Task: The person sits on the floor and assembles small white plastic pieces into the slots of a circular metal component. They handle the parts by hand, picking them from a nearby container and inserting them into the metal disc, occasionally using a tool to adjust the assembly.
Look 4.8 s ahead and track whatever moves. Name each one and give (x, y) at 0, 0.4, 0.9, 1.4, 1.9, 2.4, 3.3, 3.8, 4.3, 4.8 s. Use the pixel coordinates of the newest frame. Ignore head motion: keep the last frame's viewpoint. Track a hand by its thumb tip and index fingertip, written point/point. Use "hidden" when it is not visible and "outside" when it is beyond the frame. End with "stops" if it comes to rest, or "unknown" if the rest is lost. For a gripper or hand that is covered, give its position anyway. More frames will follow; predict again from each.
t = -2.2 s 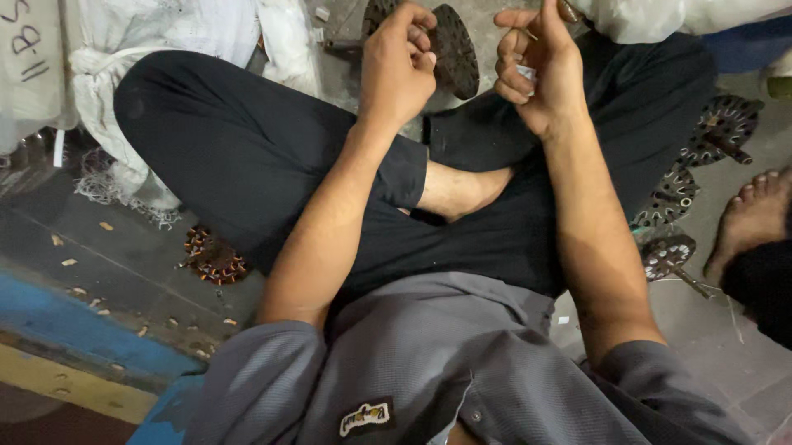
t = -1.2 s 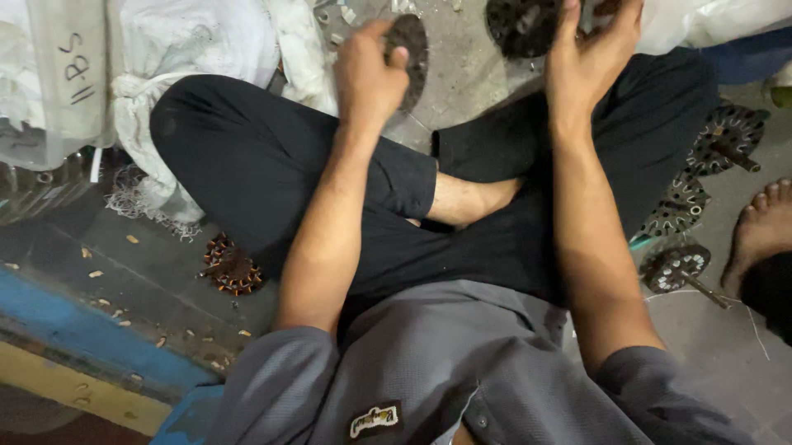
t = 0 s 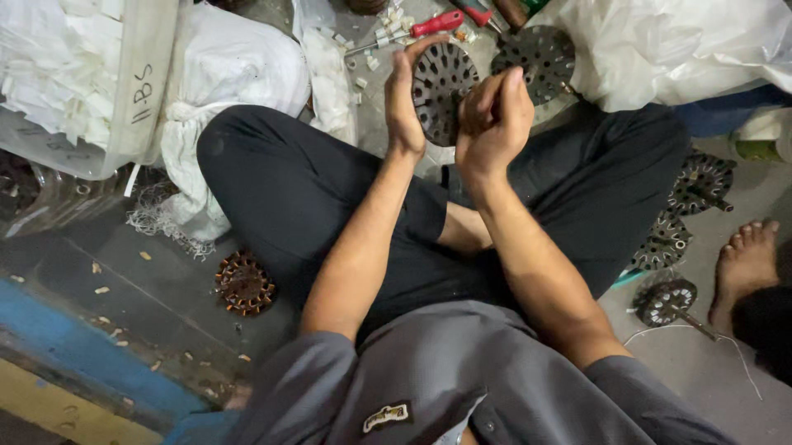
slotted metal disc with shaft: (444, 93) (441, 120) (457, 127) (447, 66) (409, 108) (412, 89) (446, 41) (446, 41) hidden hidden
small white plastic piece: hidden hidden hidden hidden hidden hidden (481, 101) (476, 69) (467, 71) (459, 73)
left hand: (398, 61)/(435, 41) (413, 70)/(442, 53) (424, 53)/(461, 54) (372, 34)/(398, 1) (374, 46)/(450, 17) (396, 30)/(419, 29) (480, 102)/(482, 86) (465, 61)/(462, 54) (492, 83)/(487, 68) (489, 88)/(475, 45)
right hand: (516, 74)/(484, 109) outside/(475, 7) outside/(453, 17) (495, 13)/(456, 16) (385, 42)/(368, 66) (530, 61)/(521, 77) (473, 106)/(486, 48) (478, 81)/(484, 71) (472, 107)/(477, 104) (485, 94)/(485, 88)

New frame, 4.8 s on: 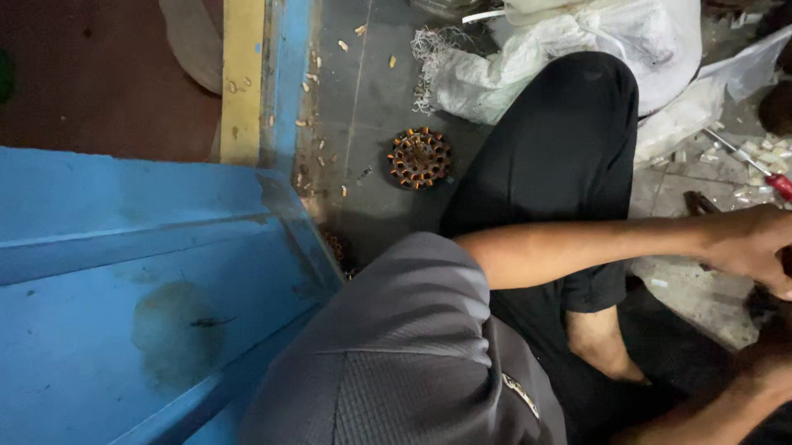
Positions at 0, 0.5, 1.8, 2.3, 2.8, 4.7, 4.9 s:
slotted metal disc with shaft: hidden hidden (765, 237) (770, 241) outside stops
small white plastic piece: outside outside (761, 233) (764, 236) hidden hidden hidden
left hand: (786, 293)/outside outside (736, 215)/(759, 206) (740, 211)/(761, 206) outside outside outside
right hand: (780, 293)/(784, 290) (788, 275)/outside (764, 239)/(778, 237) (767, 250)/(779, 239) outside outside outside

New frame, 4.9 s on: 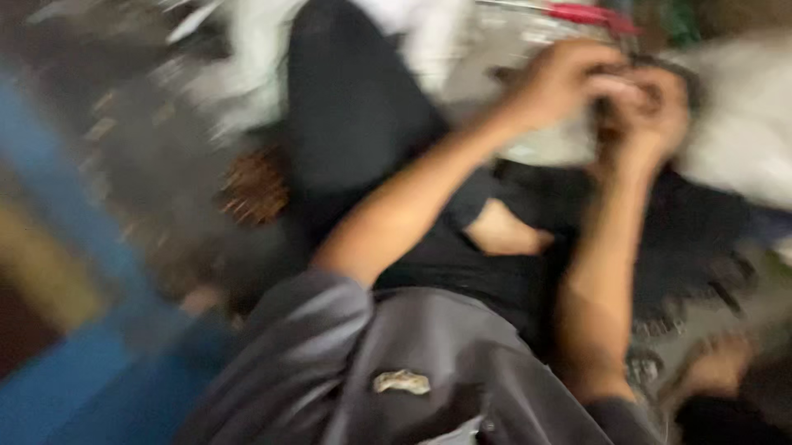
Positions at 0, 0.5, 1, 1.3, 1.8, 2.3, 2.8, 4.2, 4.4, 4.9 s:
slotted metal disc with shaft: (565, 88) (565, 88) (560, 85) (574, 79) (574, 80) (616, 96) (616, 96) (573, 108) (574, 104) (565, 99)
small white plastic piece: hidden (589, 81) (576, 57) (570, 62) (560, 70) hidden hidden hidden hidden hidden
small white plastic piece: hidden hidden hidden hidden hidden hidden (597, 71) (569, 96) (560, 99) (553, 97)
left hand: (619, 86)/(611, 70) (591, 76)/(590, 71) (566, 40)/(547, 42) (555, 65)/(549, 61) (535, 67)/(546, 53) (585, 67)/(600, 50) (592, 67)/(592, 54) (572, 75)/(548, 77) (567, 63)/(544, 73) (528, 78)/(538, 71)
right hand: (613, 88)/(630, 85) (591, 74)/(598, 77) (583, 62)/(594, 61) (574, 76)/(581, 69) (568, 79)/(574, 74) (644, 59)/(605, 44) (602, 93)/(618, 73) (570, 105)/(583, 94) (564, 104)/(573, 96) (555, 108)/(569, 84)

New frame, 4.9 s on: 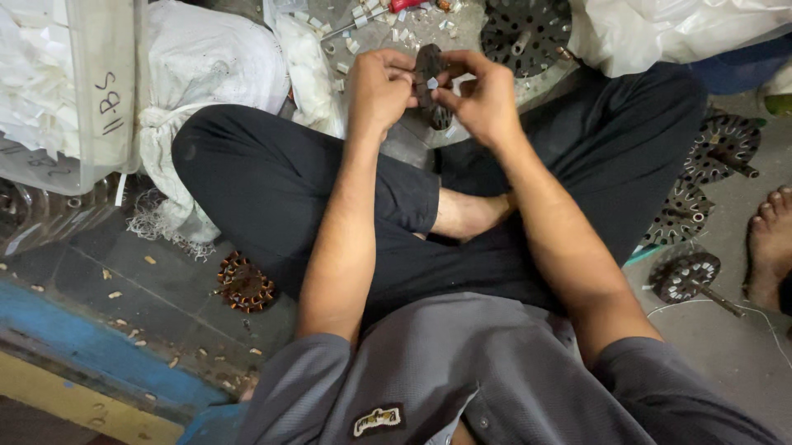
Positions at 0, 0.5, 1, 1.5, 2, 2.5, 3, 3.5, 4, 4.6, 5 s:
slotted metal disc with shaft: (432, 87) (440, 87) (453, 98) (453, 98) (453, 98) (453, 98) (453, 98) (439, 89) (447, 87) (443, 93) (449, 99)
small white plastic piece: hidden hidden (490, 105) (479, 101) (470, 47) (478, 55) (465, 64) (455, 74) (446, 83) hidden hidden
left hand: (409, 73)/(415, 63) (418, 93)/(422, 64) (480, 102)/(483, 87) (479, 107)/(489, 94) (468, 55)/(461, 49) (471, 53)/(470, 46) (457, 64)/(452, 59) (431, 62)/(421, 69) (423, 80)/(430, 68) (417, 87)/(423, 68) (482, 112)/(484, 96)
right hand: (439, 93)/(441, 67) (444, 83)/(445, 77) (536, 17)/(466, 33) (540, 13)/(468, 33) (485, 50)/(484, 48) (485, 49)/(490, 48) (470, 65)/(471, 55) (445, 85)/(444, 76) (452, 84)/(454, 76) (455, 95)/(447, 83) (531, 26)/(464, 35)

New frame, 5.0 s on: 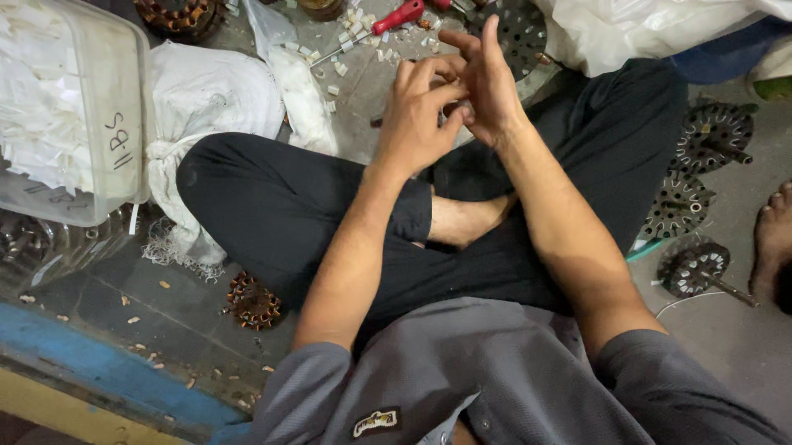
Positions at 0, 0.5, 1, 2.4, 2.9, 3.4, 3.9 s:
slotted metal disc with shaft: (426, 99) (434, 108) (434, 108) (424, 92) (411, 85) (414, 91) (410, 92)
small white plastic piece: hidden (445, 53) (443, 58) (436, 62) (423, 78) (411, 91) hidden
left hand: (460, 110)/(460, 94) (438, 62)/(434, 56) (438, 60)/(440, 31) (414, 45)/(398, 42) (404, 68)/(403, 75) (398, 89)/(394, 69) (396, 78)/(390, 68)
right hand: (500, 22)/(437, 35) (455, 58)/(460, 53) (442, 76)/(449, 57) (442, 65)/(444, 54) (420, 88)/(416, 79) stops

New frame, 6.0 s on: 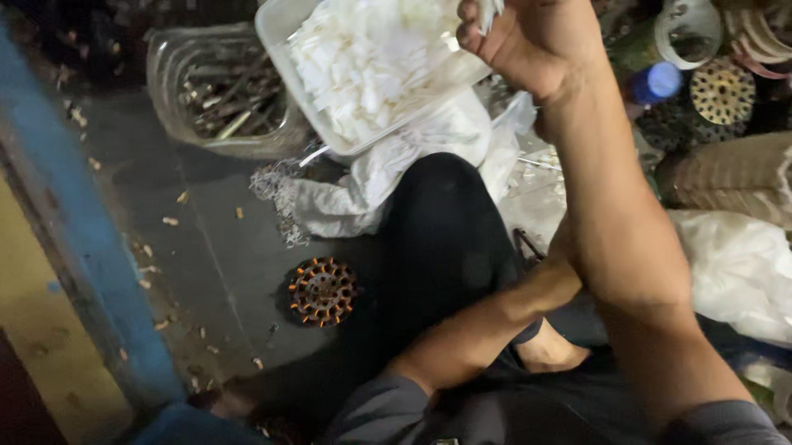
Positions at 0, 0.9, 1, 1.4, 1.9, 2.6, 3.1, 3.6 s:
slotted metal disc with shaft: hidden hidden hidden (692, 284) (692, 284) (692, 284) (644, 257) (651, 234)
small white plastic piece: hidden (723, 303) (751, 300) (666, 230) (707, 242) (699, 240) (696, 233) (653, 228)
handful of white plastic pieces: hidden (716, 275) (715, 269) hidden hidden hidden (718, 254) hidden
left hand: (624, 255)/(623, 235) (742, 303)/(758, 297) (742, 295)/(752, 288) (672, 225)/(672, 219) (709, 238)/(712, 232) (711, 241)/(709, 238) (638, 246)/(628, 225) (637, 199)/(620, 197)

